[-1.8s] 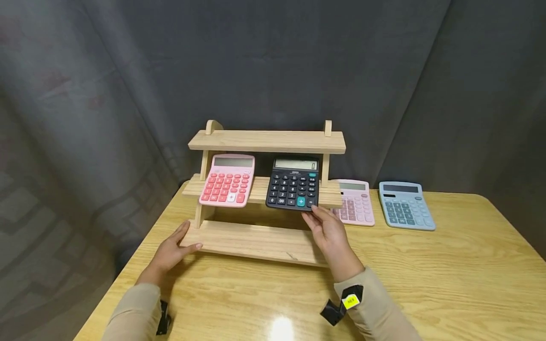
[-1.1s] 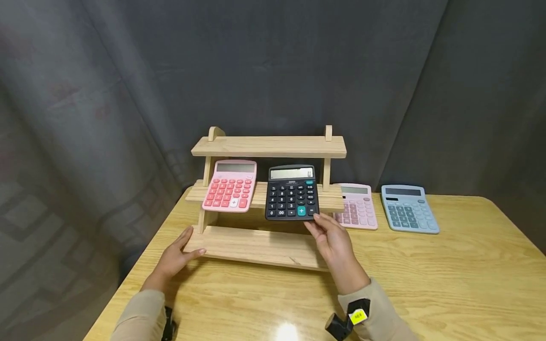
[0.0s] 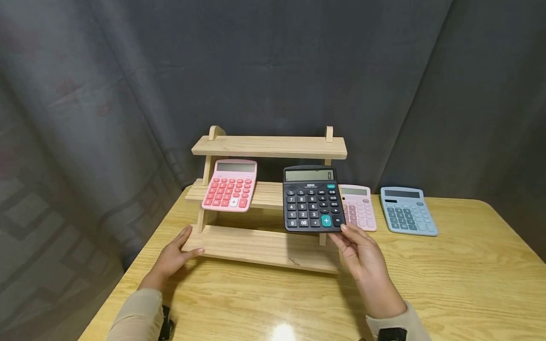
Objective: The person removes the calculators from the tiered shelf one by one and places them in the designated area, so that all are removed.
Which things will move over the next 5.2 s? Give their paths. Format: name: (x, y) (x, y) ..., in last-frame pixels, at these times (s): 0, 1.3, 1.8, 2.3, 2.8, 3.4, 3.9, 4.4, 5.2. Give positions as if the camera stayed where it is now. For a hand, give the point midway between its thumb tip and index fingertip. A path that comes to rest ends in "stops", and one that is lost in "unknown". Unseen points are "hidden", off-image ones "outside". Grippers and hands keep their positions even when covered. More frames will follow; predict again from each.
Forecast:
black calculator: (313, 199) (369, 215) (388, 227) (379, 245) (372, 254) stops
right hand: (346, 225) (409, 249) (428, 263) (419, 273) (409, 280) (406, 280) (407, 285) (408, 275) (363, 242)

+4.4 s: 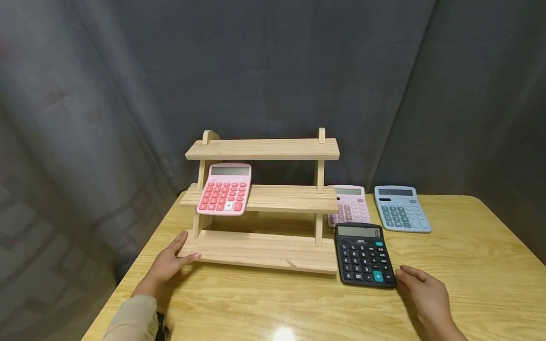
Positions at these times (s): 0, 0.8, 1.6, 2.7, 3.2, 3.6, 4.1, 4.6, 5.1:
right hand: (403, 272) (358, 242) (318, 221) (270, 207) (255, 203) (248, 204) (244, 204) (243, 205) (246, 210)

